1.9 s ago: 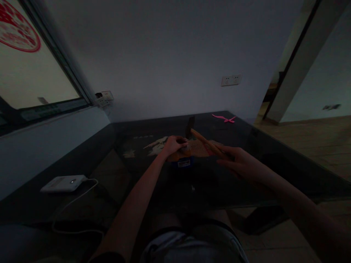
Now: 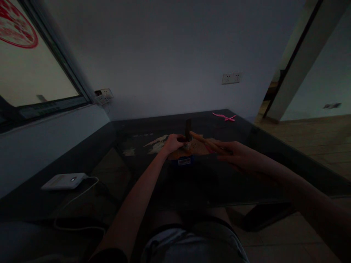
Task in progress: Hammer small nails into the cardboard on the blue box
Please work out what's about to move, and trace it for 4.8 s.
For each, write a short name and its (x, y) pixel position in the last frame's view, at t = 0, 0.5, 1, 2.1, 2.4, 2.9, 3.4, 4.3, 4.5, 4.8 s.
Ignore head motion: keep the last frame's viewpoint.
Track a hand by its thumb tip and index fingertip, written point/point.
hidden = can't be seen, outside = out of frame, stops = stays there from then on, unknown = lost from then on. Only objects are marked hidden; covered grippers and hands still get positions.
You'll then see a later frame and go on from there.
wooden-handled hammer: (209, 145) (210, 144) (212, 141) (209, 140) (201, 141) (198, 144) (195, 145) (192, 143) stops
left hand: (187, 143)/(187, 141) (187, 143)/(187, 141) (188, 142)/(187, 141) (173, 129)/(174, 129) (177, 145)/(177, 141) (177, 145)/(176, 143) (176, 145)/(175, 141) (171, 144)/(172, 142) stops
right hand: (217, 158)/(208, 147) (218, 158)/(208, 146) (219, 157)/(210, 146) (218, 157)/(208, 148) (208, 156)/(198, 146) (207, 157)/(197, 147) (202, 158)/(193, 149) (198, 157)/(190, 149) stops

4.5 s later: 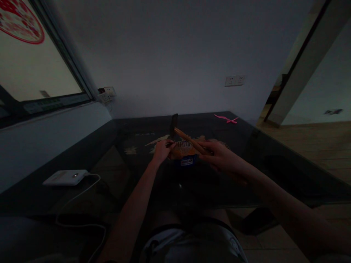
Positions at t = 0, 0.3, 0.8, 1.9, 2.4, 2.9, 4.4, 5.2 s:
wooden-handled hammer: (194, 143) (193, 144) (197, 145) (259, 173) (246, 180) (260, 183) (224, 155) (224, 156)
small blue box: (185, 161) (185, 161) (185, 161) (185, 161) (183, 163) (193, 157) (216, 144) (216, 144)
brown cardboard piece with nails: (194, 149) (194, 149) (194, 149) (194, 149) (198, 148) (209, 146) (230, 132) (230, 132)
left hand: (175, 144)/(175, 144) (175, 145)/(176, 145) (175, 146)/(175, 145) (170, 146)/(168, 139) (179, 170)/(174, 156) (191, 159)/(187, 149) (204, 158)/(204, 152) (206, 159)/(205, 152)
right hand: (200, 158)/(191, 148) (200, 159)/(191, 150) (203, 159)/(195, 149) (272, 199)/(249, 179) (262, 202)/(249, 191) (260, 203)/(254, 190) (217, 158)/(215, 155) (218, 158)/(217, 156)

